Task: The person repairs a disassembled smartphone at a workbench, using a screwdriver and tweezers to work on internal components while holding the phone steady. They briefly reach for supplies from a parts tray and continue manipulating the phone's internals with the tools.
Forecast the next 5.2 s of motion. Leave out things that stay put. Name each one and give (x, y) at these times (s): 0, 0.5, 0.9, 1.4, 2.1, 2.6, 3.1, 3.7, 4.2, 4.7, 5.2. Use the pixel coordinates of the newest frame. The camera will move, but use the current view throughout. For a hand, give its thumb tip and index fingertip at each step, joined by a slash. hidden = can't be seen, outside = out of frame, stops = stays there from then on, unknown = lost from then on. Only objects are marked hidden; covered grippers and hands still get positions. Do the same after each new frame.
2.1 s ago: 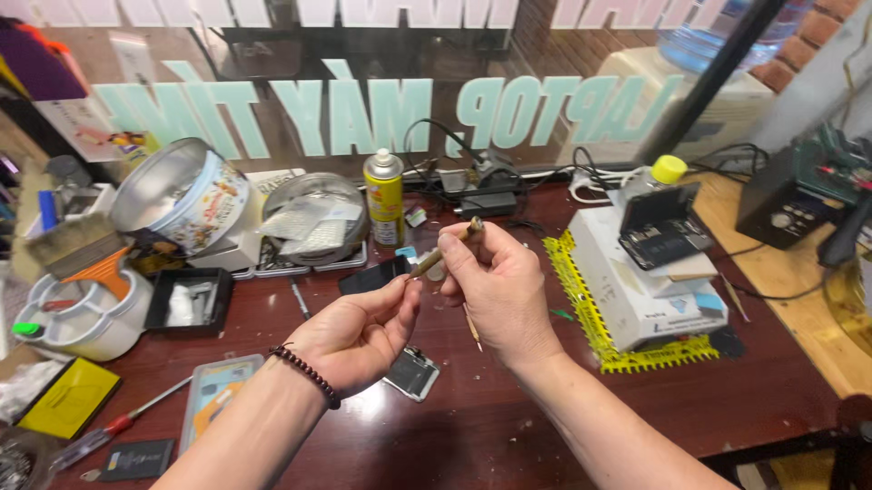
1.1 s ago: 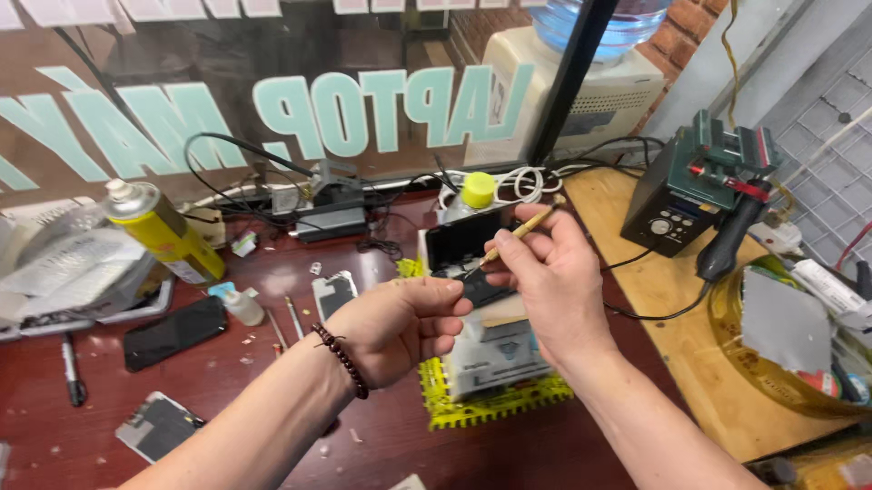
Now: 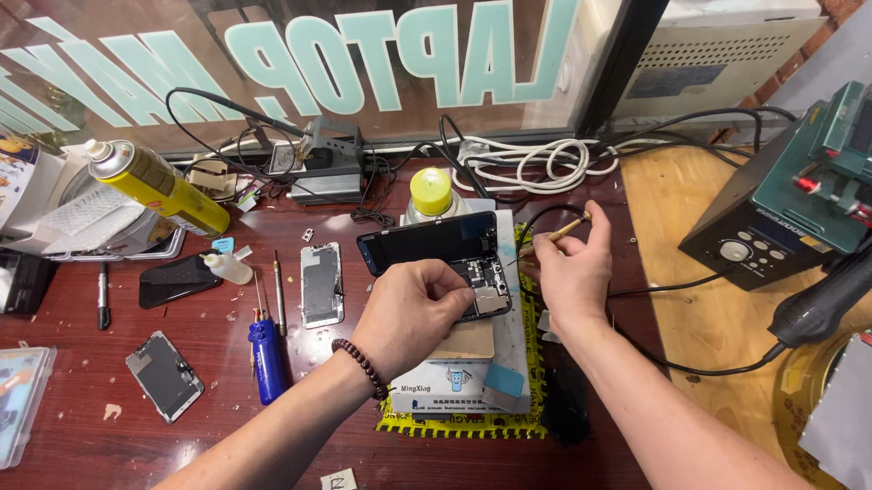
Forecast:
gold screwdriver with dark cap: (559, 234) (543, 236) (545, 237) (594, 230) (518, 243) (529, 251) (530, 256) (635, 321) (638, 335) stops
gold screwdriver with purple band: (618, 352) (618, 352) (618, 352) (618, 352) (618, 352) (618, 352) (618, 352) (618, 352) (622, 362) (665, 239) (582, 221)
left hand: (468, 294)/(460, 301) (469, 297)/(463, 307) (467, 297)/(463, 308) (506, 280)/(500, 278) (496, 279)/(492, 282) (497, 283)/(493, 285) (499, 288)/(493, 293) (493, 291)/(488, 293) (499, 293)/(494, 297) (517, 294)/(513, 296) (513, 290)/(506, 294)
right hand: (537, 237)/(586, 206) (523, 245)/(570, 203) (527, 245)/(573, 206) (580, 219)/(620, 189) (544, 223)/(596, 176) (549, 226)/(600, 173) (547, 233)/(595, 174) (625, 327)/(641, 317) (624, 346)/(631, 326) (655, 250)/(641, 230) (568, 228)/(649, 144)

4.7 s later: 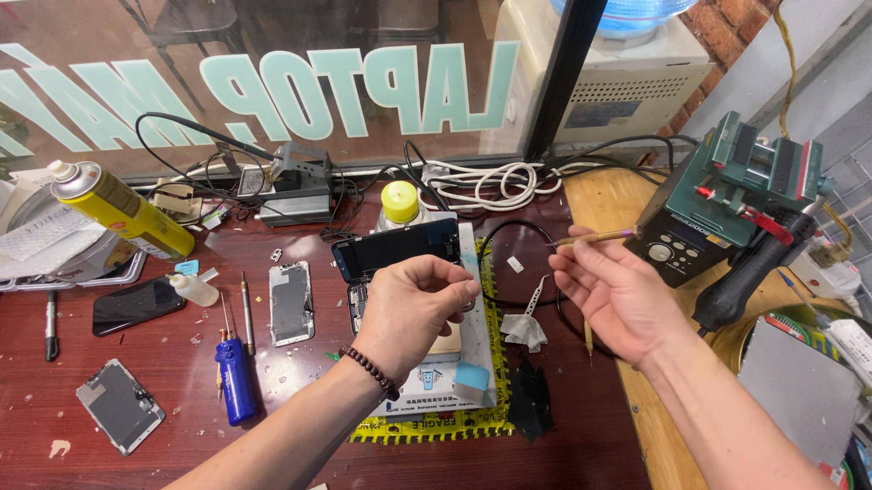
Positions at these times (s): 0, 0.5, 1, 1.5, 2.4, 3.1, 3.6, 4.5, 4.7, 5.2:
gold screwdriver with purple band: (594, 238) (519, 217) (504, 219) (502, 223) (471, 229) (413, 240) (402, 248) (393, 250) (382, 250) (369, 248)
opened smartphone with raised screen: (401, 259) (401, 259) (401, 259) (401, 259) (405, 274) (394, 272) stops
left hand: (476, 285)/(473, 288) (472, 280)/(467, 285) (470, 281)/(465, 286) (468, 284)/(463, 290) (389, 313)/(393, 304) (388, 306)/(390, 288) (384, 307)/(388, 289) stops
right hand: (587, 247)/(575, 232) (511, 220)/(568, 156) (493, 230)/(545, 156) (487, 235)/(539, 161) (462, 239)/(503, 181) (423, 248)/(439, 206) (417, 254)/(428, 218) (411, 252)/(421, 216) (399, 256)/(403, 219) (395, 251)/(389, 207)

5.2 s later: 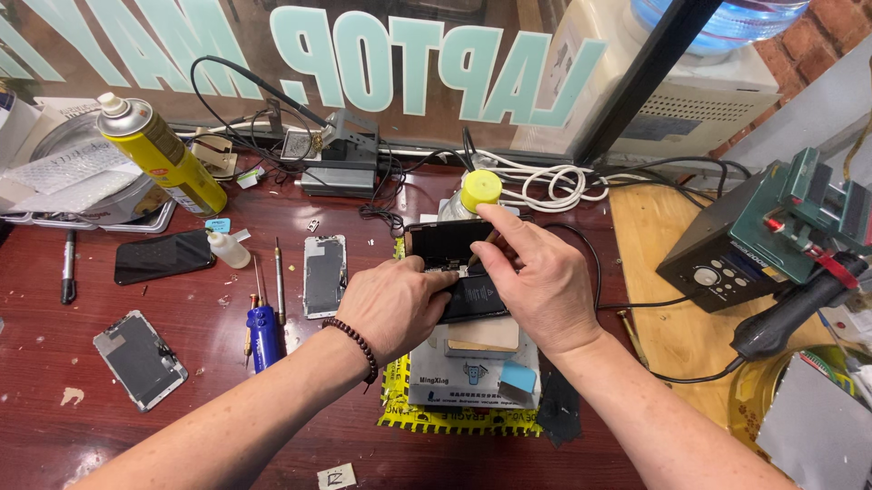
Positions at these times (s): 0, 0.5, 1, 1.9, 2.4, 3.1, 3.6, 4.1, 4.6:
gold screwdriver with purple band: (482, 248) (477, 244) (474, 247) (478, 250) (505, 241) (508, 254) (505, 249) (535, 244) (492, 252)
right hand: (479, 249)/(482, 204) (473, 250)/(466, 208) (471, 249)/(464, 212) (479, 245)/(477, 209) (508, 233)/(518, 197) (514, 249)/(527, 216) (513, 244)/(526, 211) (538, 242)/(558, 201) (497, 249)/(499, 207)

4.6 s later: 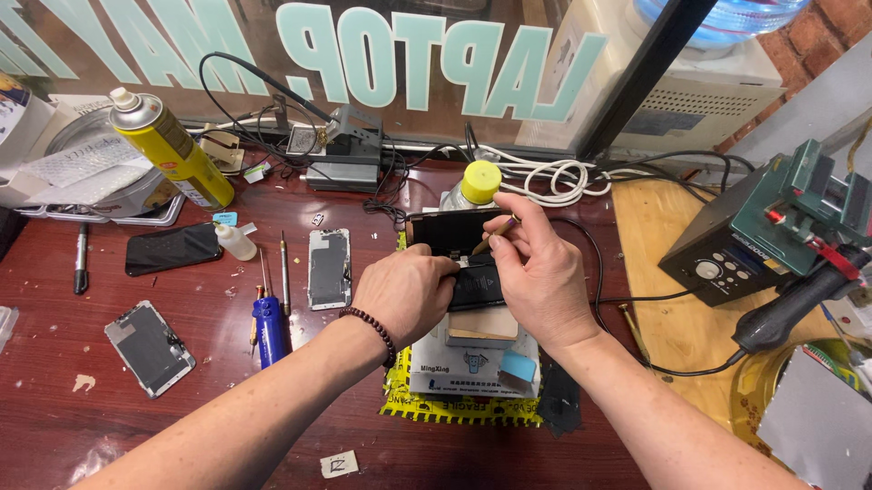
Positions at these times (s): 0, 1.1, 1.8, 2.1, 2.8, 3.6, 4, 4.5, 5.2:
right hand: (495, 239)/(496, 197) (497, 240)/(498, 197) (496, 238)/(502, 194) (496, 236)/(501, 193) (484, 241)/(477, 199) (472, 235)/(464, 197) (477, 242)/(470, 203) (466, 231)/(463, 197) (475, 238)/(473, 196)

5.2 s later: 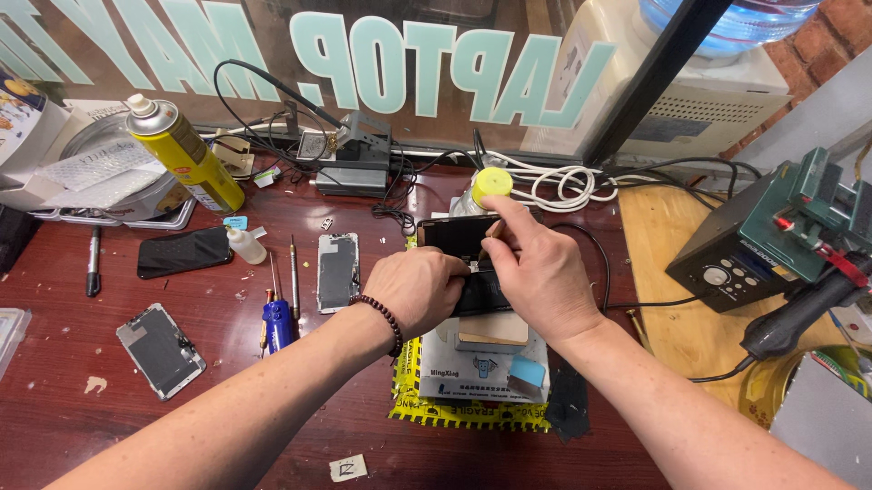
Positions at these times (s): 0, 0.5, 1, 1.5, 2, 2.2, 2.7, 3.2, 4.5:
gold screwdriver with purple band: (489, 241) (497, 252) (514, 248) (517, 250) (514, 250) (512, 249) (507, 251) (503, 254) (520, 255)
right hand: (487, 243)/(486, 202) (495, 248)/(500, 227) (508, 242)/(515, 228) (511, 245)/(517, 232) (510, 248)/(515, 234) (504, 242)/(513, 227) (483, 254)/(487, 231) (502, 247)/(499, 233) (517, 247)/(521, 238)

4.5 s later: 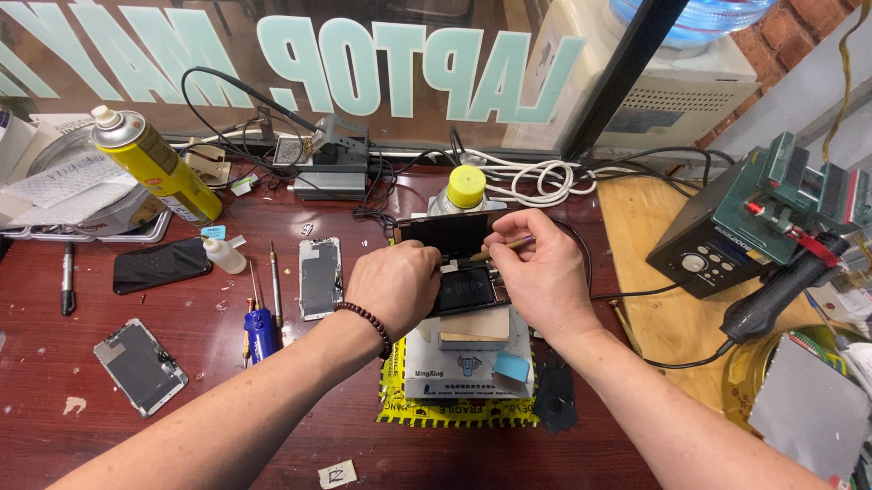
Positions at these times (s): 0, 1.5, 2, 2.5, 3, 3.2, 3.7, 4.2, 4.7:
gold screwdriver with purple band: (495, 250) (634, 260) (645, 256) (688, 266) (587, 262) (577, 258) (553, 249) (611, 240) (584, 253)
small silver metal plate: hidden (549, 262) (549, 262) (549, 262) (549, 262) (549, 262) (557, 251) (570, 233) (537, 247)
left hand: (435, 270)/(429, 275) (578, 275)/(573, 289) (587, 294)/(586, 309) (606, 280)/(601, 294) (545, 277)/(544, 282) (504, 263)/(501, 268) (476, 257)/(476, 264) (479, 271)/(481, 272) (505, 264)/(505, 270)
right hand: (492, 243)/(495, 234) (665, 239)/(668, 202) (649, 247)/(653, 211) (709, 262)/(724, 230) (572, 271)/(579, 262) (548, 263)/(553, 248) (546, 260)/(550, 249) (575, 239)/(578, 228) (545, 254)/(541, 237)

